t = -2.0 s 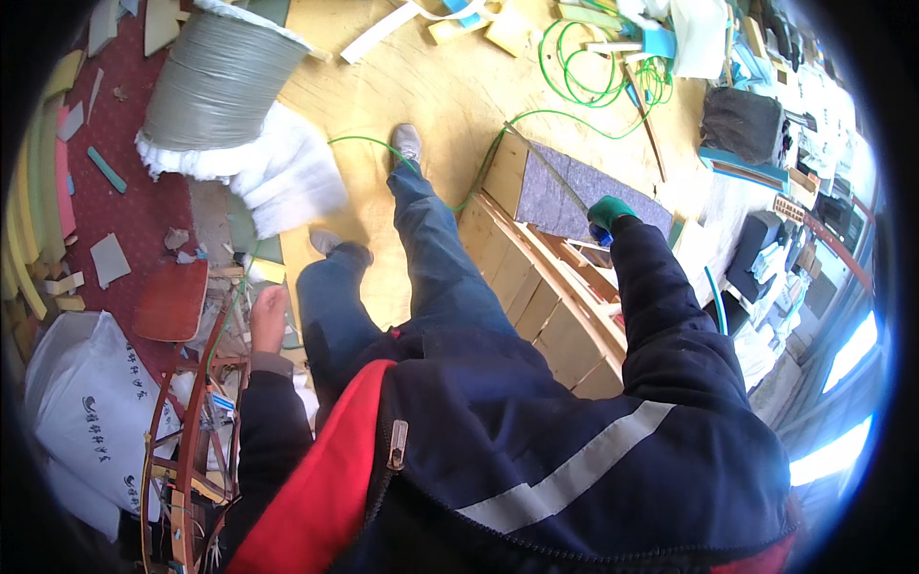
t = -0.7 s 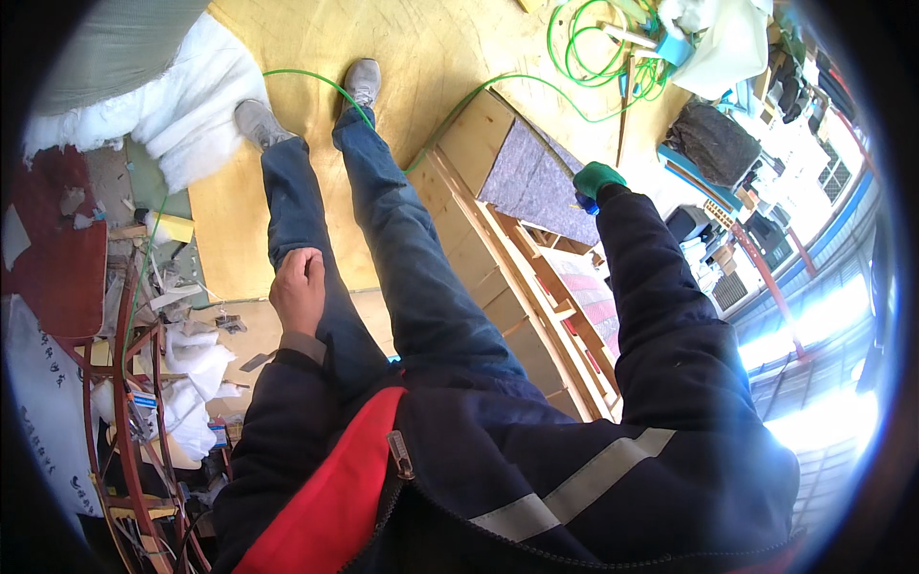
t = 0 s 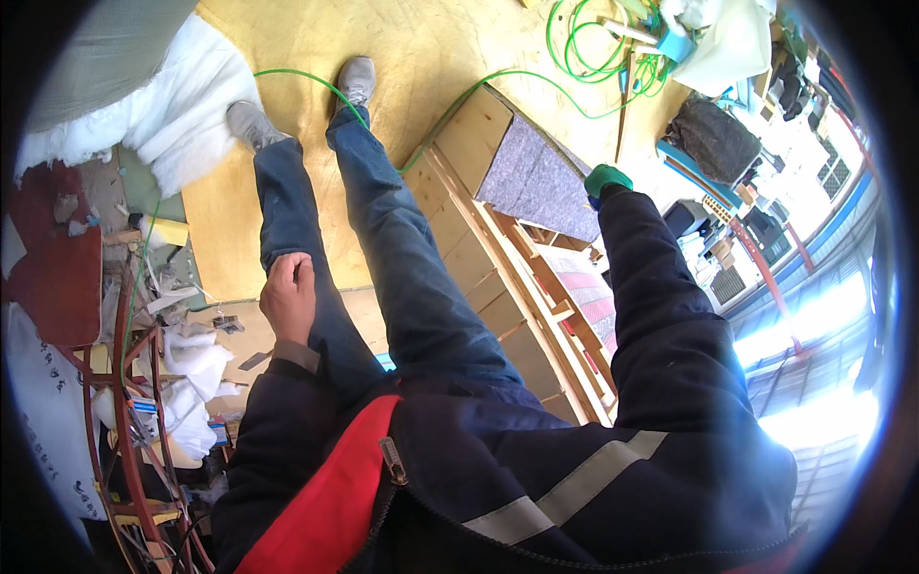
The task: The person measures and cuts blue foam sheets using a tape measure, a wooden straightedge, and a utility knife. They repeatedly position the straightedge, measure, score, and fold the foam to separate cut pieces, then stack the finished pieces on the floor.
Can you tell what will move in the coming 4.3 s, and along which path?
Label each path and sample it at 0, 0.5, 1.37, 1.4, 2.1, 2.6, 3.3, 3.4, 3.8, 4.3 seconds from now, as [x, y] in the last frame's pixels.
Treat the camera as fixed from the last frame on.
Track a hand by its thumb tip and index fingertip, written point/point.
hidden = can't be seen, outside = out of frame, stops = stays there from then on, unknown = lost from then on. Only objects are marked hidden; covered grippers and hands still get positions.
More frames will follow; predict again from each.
blue and yellow tape measure: [593, 201] [586, 212] [592, 215] [592, 215] [595, 220] [587, 211] [581, 205] [585, 205] [592, 202] [581, 212]
right hand: [592, 183]/[594, 189] [587, 191]/[588, 195] [586, 199]/[588, 206] [586, 200]/[589, 207] [587, 207]/[592, 212] [578, 199]/[584, 205] [573, 193]/[579, 201] [576, 194]/[583, 201] [581, 194]/[584, 197] [570, 203]/[572, 207]

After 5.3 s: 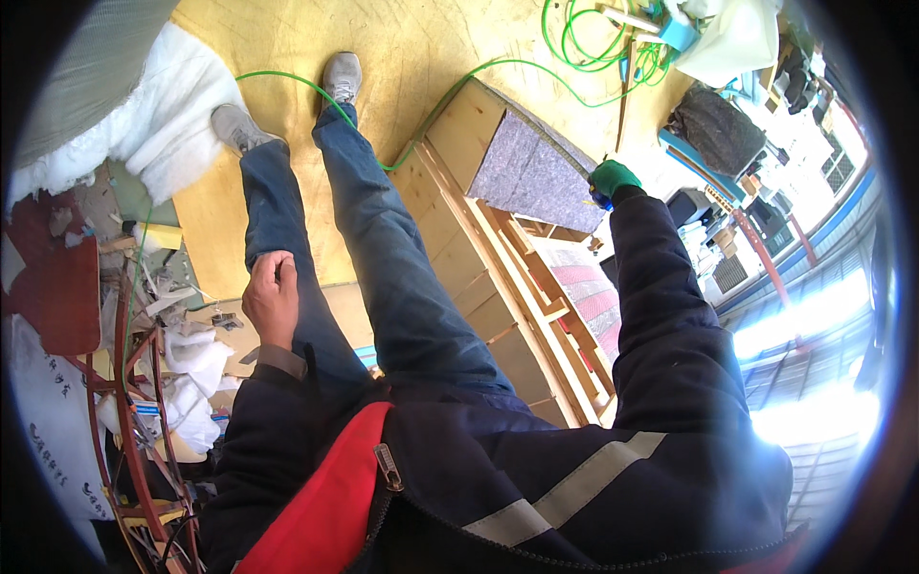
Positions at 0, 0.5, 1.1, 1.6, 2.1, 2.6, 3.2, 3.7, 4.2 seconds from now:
blue and yellow tape measure: [600, 198] [599, 200] [593, 200] [574, 198] [546, 211] [407, 334] [440, 490] [423, 459] [426, 394]
right hand: [592, 185]/[597, 187] [597, 181]/[599, 184] [589, 187]/[592, 189] [572, 180]/[574, 186] [552, 195]/[550, 198] [426, 316]/[411, 307] [459, 489]/[464, 477] [409, 459]/[411, 448] [331, 409]/[325, 402]

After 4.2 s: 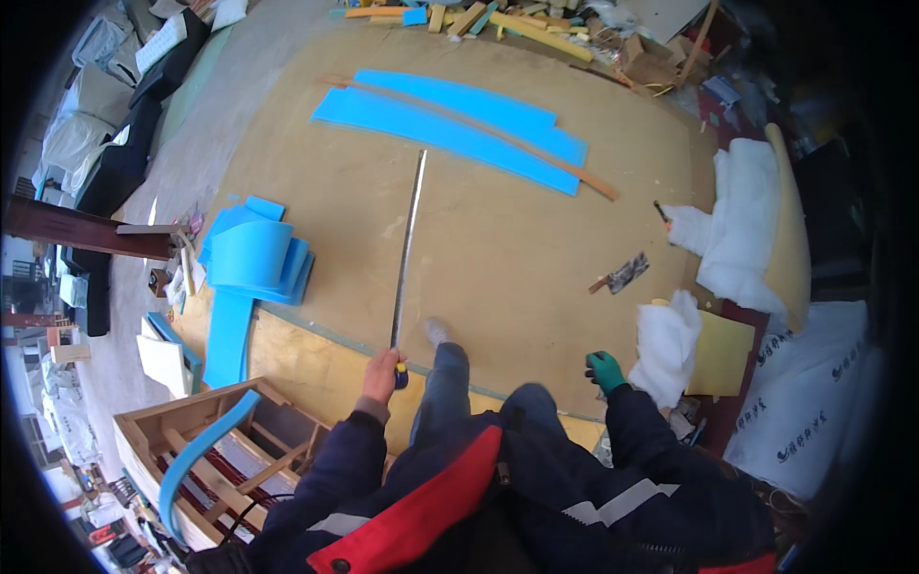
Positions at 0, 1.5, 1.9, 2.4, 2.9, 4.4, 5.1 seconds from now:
blue and yellow tape measure: [401, 376] [353, 195] [366, 207] [373, 194] [377, 197] [370, 196] [368, 185]
long wooden straightedge: [480, 125] [464, 111] [456, 110] [460, 93] [390, 78] stops
large broad-bladed knife with wooden handle: [625, 274] [625, 274] [625, 274] [625, 274] [625, 274] hidden [547, 107]
left hand: [392, 353]/[401, 362] [353, 184]/[353, 192] [361, 195]/[365, 202] [372, 184]/[374, 191] [378, 185]/[379, 191] [371, 184]/[372, 189] [367, 176]/[368, 182]
right hand: [586, 355]/[584, 359] [514, 155]/[518, 144] [491, 144]/[494, 131] [503, 128]/[502, 116] [531, 227]/[539, 234] [581, 235]/[573, 231] [513, 123]/[519, 127]

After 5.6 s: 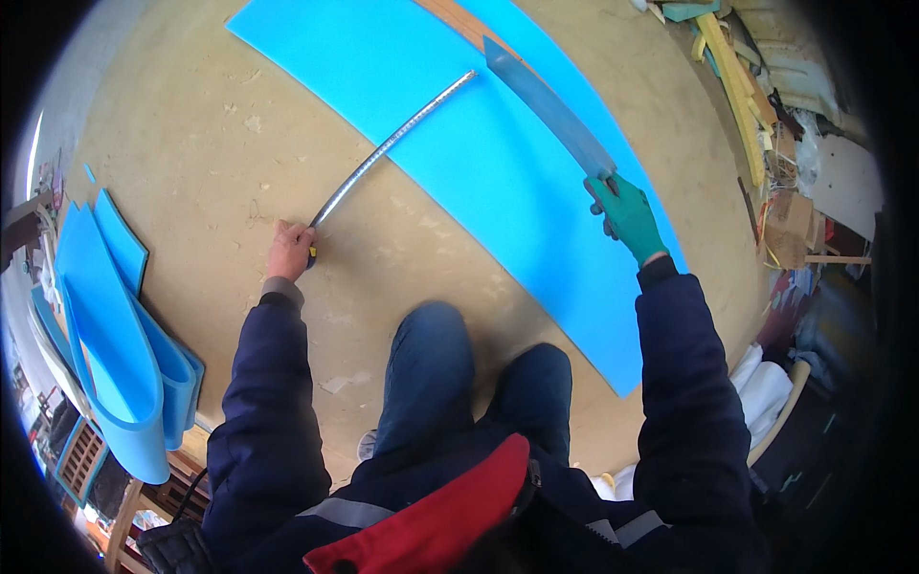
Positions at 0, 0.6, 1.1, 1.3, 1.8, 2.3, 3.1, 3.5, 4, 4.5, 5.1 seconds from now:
blue and yellow tape measure: [310, 254] [312, 258] [350, 210] [362, 196] [369, 189] [369, 190] [371, 189] [400, 171] [401, 196] [517, 353] [540, 360]
large broad-bladed knife with wooden handle: [560, 121] [540, 109] [532, 115] [534, 114] [538, 111] [542, 108] [540, 110] [536, 105] [642, 168] [680, 327] [661, 391]
left hand: [312, 233]/[311, 240] [313, 234]/[311, 241] [353, 182]/[353, 190] [364, 168]/[365, 175] [373, 160]/[373, 163] [372, 161]/[373, 165] [372, 161]/[373, 164] [385, 146]/[393, 151] [394, 170]/[406, 175] [530, 331]/[528, 339] [551, 344]/[550, 351]
right hand: [591, 183]/[592, 191] [580, 169]/[586, 184] [575, 171]/[580, 185] [576, 170]/[579, 180] [580, 164]/[589, 180] [585, 157]/[590, 170] [585, 161]/[588, 170] [581, 168]/[588, 163] [660, 246]/[653, 248] [662, 392]/[654, 387] [647, 426]/[639, 426]

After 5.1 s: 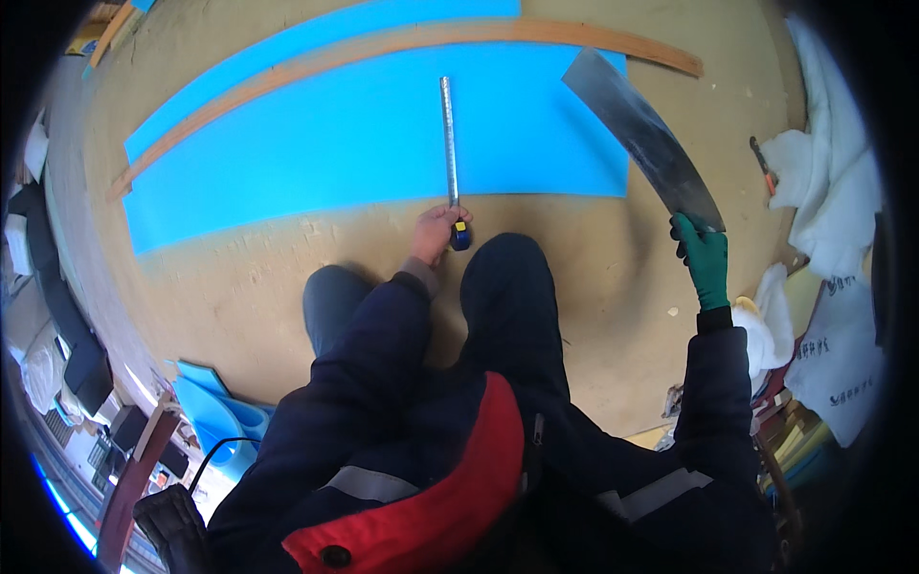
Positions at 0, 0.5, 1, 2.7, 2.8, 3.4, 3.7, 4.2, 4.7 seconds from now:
blue and yellow tape measure: [459, 234] [461, 236] [467, 235] [308, 317] [309, 316] hidden hidden hidden hidden
long wooden straightedge: [352, 50] [352, 50] [352, 50] [352, 50] [352, 50] [342, 69] [353, 91] [362, 125] [384, 134]
large broad-bladed knife with wooden handle: [653, 146] [580, 95] [518, 64] [586, 254] stops
left hand: [455, 209]/[465, 216] [459, 208]/[468, 215] [461, 208]/[471, 217] [294, 306]/[296, 309] [296, 306]/[295, 309] [269, 128]/[283, 128] [271, 97]/[286, 96] [277, 135]/[296, 141] [271, 139]/[289, 141]
right hand: [678, 216]/[673, 223] [640, 149]/[653, 166] [605, 95]/[621, 95] [641, 233]/[650, 233] [641, 208]/[651, 191] [578, 57]/[564, 32] [572, 90]/[560, 56] [543, 102]/[532, 75] [542, 114]/[536, 81]

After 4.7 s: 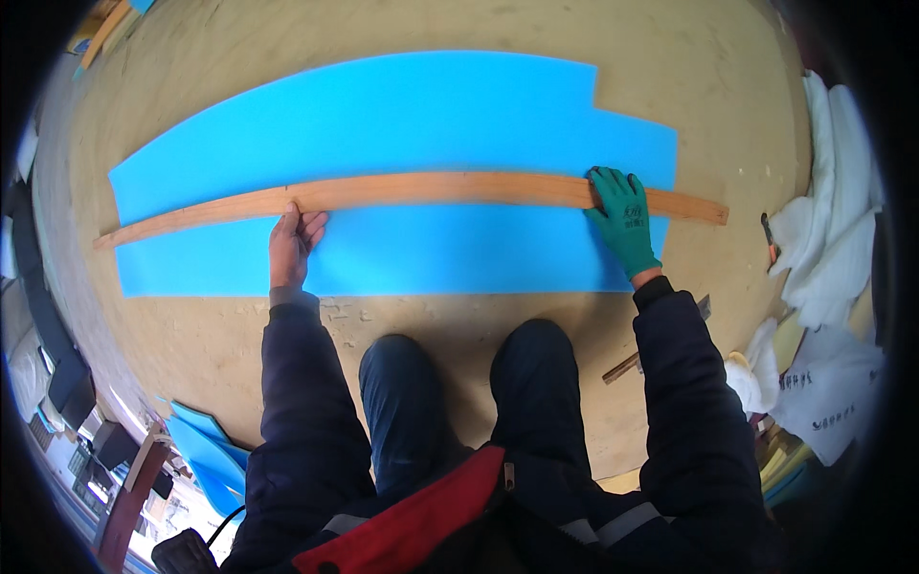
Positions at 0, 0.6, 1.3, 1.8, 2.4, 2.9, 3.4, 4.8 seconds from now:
blue and yellow tape measure: hidden hidden hidden hidden hidden [314, 362] [459, 379] [583, 362]
long wooden straightedge: [402, 187] [398, 187] [357, 186] [390, 180] [395, 175] [390, 130] stops
left hand: [290, 202]/[309, 204] [290, 204]/[311, 207] [297, 200]/[316, 204] [290, 201]/[308, 200] [297, 303]/[299, 311] [324, 362]/[311, 351] [449, 385]/[439, 369] [495, 232]/[513, 190]
right hand: [591, 208]/[592, 172] [594, 205]/[594, 169] [601, 205]/[601, 169] [590, 205]/[593, 169] [590, 199]/[596, 162] [525, 329]/[527, 303] [464, 373]/[457, 337] [585, 354]/[580, 353]

